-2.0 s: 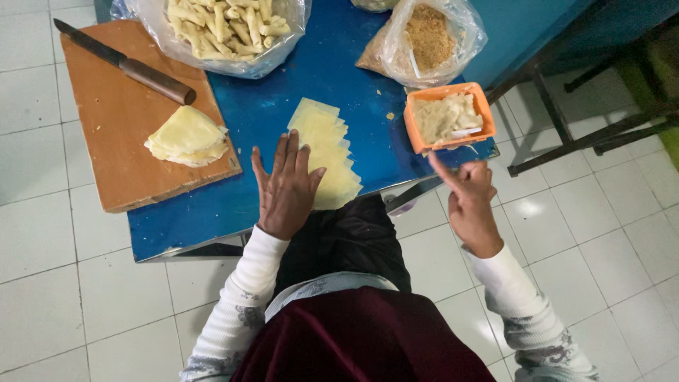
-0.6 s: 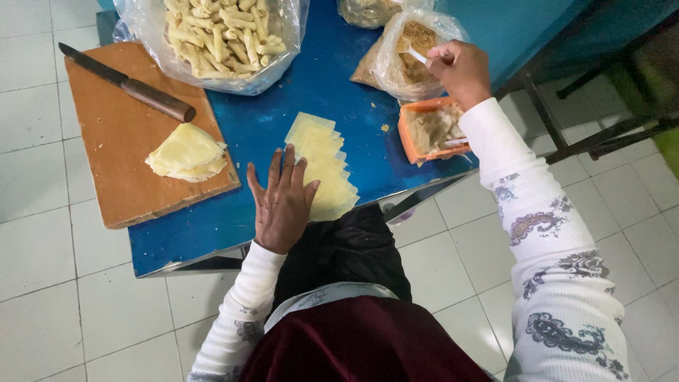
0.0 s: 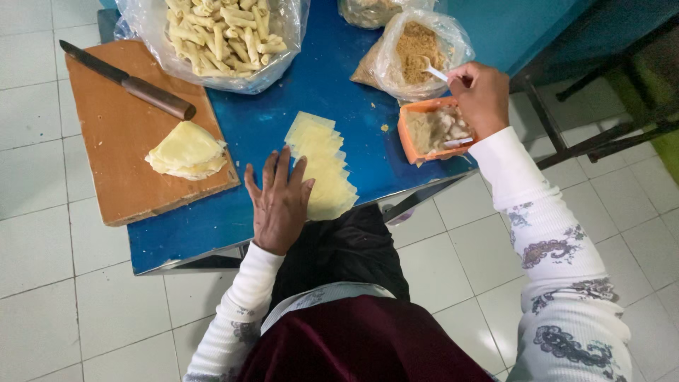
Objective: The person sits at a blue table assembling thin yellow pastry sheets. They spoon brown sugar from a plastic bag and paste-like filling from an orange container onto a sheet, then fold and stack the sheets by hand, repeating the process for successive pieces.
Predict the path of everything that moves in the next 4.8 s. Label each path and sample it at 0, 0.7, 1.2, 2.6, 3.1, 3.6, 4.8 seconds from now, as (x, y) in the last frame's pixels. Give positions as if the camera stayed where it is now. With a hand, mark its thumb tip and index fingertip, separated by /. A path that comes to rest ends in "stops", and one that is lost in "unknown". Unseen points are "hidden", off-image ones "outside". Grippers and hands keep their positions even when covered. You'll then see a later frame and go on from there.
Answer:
white plastic spoon: (434, 71) (435, 80) (387, 131) (352, 197) (432, 72) (419, 77) (419, 77)
left hand: (311, 181)/(302, 159) (316, 205)/(296, 198) (318, 210)/(302, 201) (333, 222)/(319, 199) (331, 219)/(323, 196) (326, 212)/(324, 200) (326, 205)/(324, 201)
right hand: (451, 79)/(451, 75) (455, 90)/(451, 86) (422, 139)/(414, 140) (395, 198)/(388, 194) (462, 87)/(459, 79) (370, 207)/(372, 200) (338, 203)/(337, 194)

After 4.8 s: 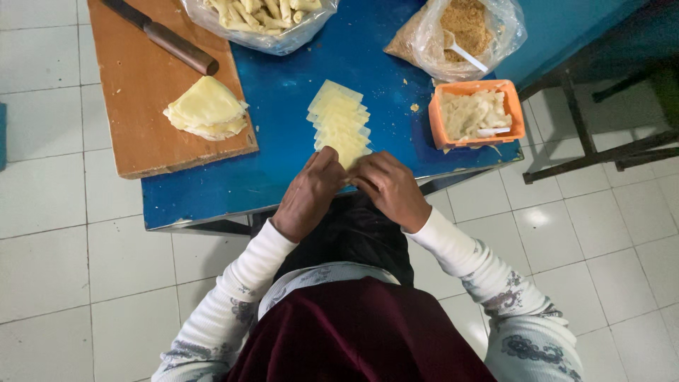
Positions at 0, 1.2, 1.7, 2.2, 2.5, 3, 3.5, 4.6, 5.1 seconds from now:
white plastic spoon: (463, 54) (463, 54) (463, 54) (463, 54) (463, 54) (463, 54) (460, 52) (467, 49) (477, 45)
thin yellow pastry sheet: (348, 173) (348, 173) (348, 169) (342, 159) (344, 158) hidden hidden hidden hidden
left hand: (341, 182)/(340, 178) (336, 176)/(336, 174) (341, 177)/(340, 169) (348, 200)/(345, 173) (348, 202)/(348, 174) (353, 203)/(355, 174) (353, 204)/(356, 172) (333, 180)/(327, 179) (329, 180)/(325, 171)
right hand: (354, 181)/(354, 172) (354, 175)/(357, 166) (365, 179)/(352, 164) (372, 161)/(343, 139) (353, 162)/(343, 126) outside (480, 61)/(485, 60) (484, 59)/(483, 56) (499, 63)/(495, 60)

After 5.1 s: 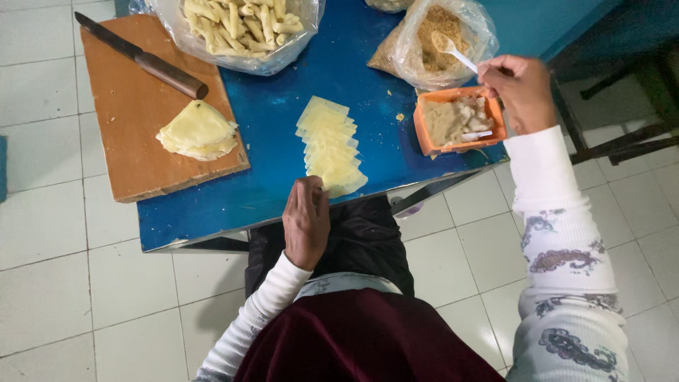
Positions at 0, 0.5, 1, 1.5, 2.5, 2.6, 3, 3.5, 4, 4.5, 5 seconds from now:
white plastic spoon: (457, 54) (365, 173) (362, 176) (437, 97) (440, 62) stops
left hand: (323, 192)/(318, 183) (325, 193)/(315, 178) (329, 187)/(323, 173) (335, 197)/(331, 177) (340, 201)/(334, 177) (341, 202)/(335, 177) (340, 194)/(338, 184) (332, 182)/(334, 179) (331, 176)/(331, 175) (332, 175)/(330, 174) (332, 185)/(331, 175)
right hand: (480, 69)/(477, 66) (396, 177)/(395, 175) (396, 177)/(393, 170) (471, 114)/(471, 112) (363, 184)/(360, 170) (362, 190)/(355, 172) (355, 175)/(356, 171) (353, 185)/(344, 174) (347, 179)/(345, 171) stops

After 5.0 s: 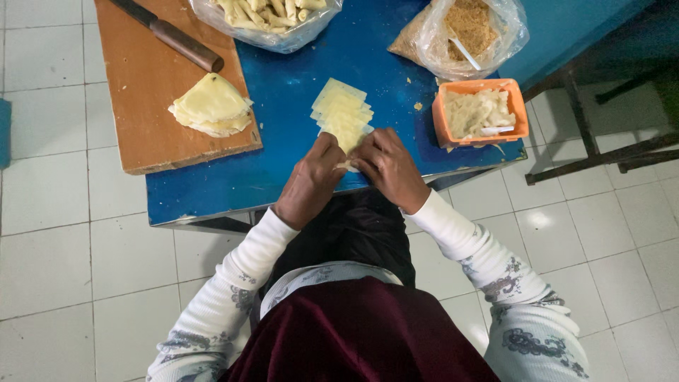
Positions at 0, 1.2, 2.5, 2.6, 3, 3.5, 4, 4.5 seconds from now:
left hand: (342, 172)/(341, 161) (329, 199)/(336, 171) (358, 197)/(357, 163) (359, 198)/(358, 164) (356, 195)/(355, 168) (335, 168)/(318, 154) (331, 165)/(320, 157) (325, 163)/(324, 162)
right hand: (354, 165)/(355, 154) (362, 169)/(350, 155) outside outside (468, 55)/(477, 57) (494, 56)/(492, 58) (487, 67)/(486, 66) (487, 71)/(482, 70)

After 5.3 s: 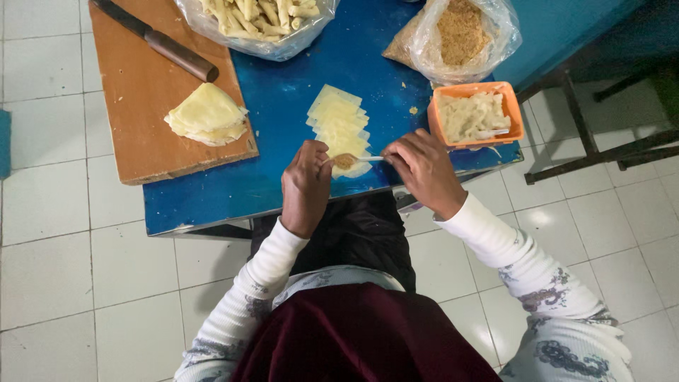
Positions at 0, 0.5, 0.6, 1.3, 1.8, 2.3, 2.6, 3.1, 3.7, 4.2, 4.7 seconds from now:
white plastic spoon: (362, 159) (367, 158) (372, 154) (458, 49) (463, 52) stops
thin yellow pastry sheet: (346, 163) (346, 163) (346, 164) (347, 162) (349, 163) (346, 166) (346, 164) (346, 158) (342, 160) (342, 155) (343, 148)
left hand: (329, 160)/(324, 150) (332, 163)/(328, 150) (331, 164)/(328, 150) (337, 176)/(337, 154) (337, 171)/(338, 155) (338, 169)/(341, 161) (341, 182)/(340, 165) (336, 156)/(337, 156) (336, 162)/(340, 159) (341, 158)/(341, 154) (338, 153)/(339, 143)
right hand: (387, 158)/(390, 156) (391, 158)/(392, 156) (397, 155)/(397, 153) (472, 59)/(473, 46) (372, 168)/(377, 163) (360, 174)/(357, 163) (358, 160)/(359, 156) (355, 164)/(349, 154) (349, 164)/(354, 156) (349, 161)/(353, 152) (366, 163)/(351, 145)

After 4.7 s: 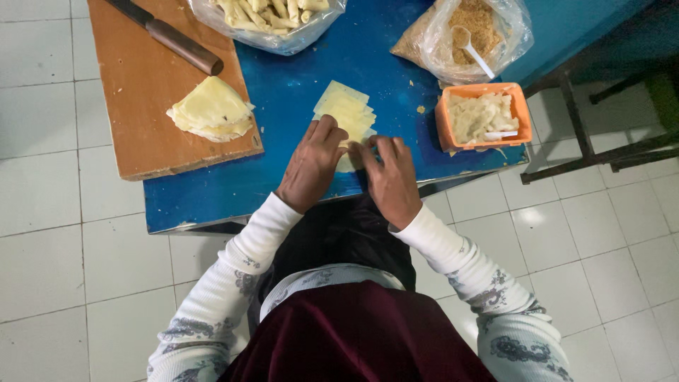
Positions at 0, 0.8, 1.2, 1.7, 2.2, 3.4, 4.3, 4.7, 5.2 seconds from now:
white plastic spoon: (473, 52) (473, 52) (471, 52) (468, 51) (480, 47) (364, 147) (368, 148) (368, 147) (487, 47)
thin yellow pastry sheet: (348, 146) (363, 126) hidden hidden hidden hidden hidden hidden hidden
left hand: (341, 151)/(343, 141) (342, 179)/(345, 158) (343, 177)/(347, 158) (341, 178)/(345, 159) (337, 179)/(342, 160) (331, 165)/(320, 160) (333, 157)/(326, 149) (334, 156)/(330, 146) (342, 175)/(337, 149)
right hand: (369, 161)/(354, 143) (367, 127)/(366, 97) outside (481, 60)/(483, 60) (497, 55)/(498, 55) (389, 146)/(382, 144) (390, 143)/(388, 142) (392, 141)/(391, 140) (505, 51)/(500, 51)

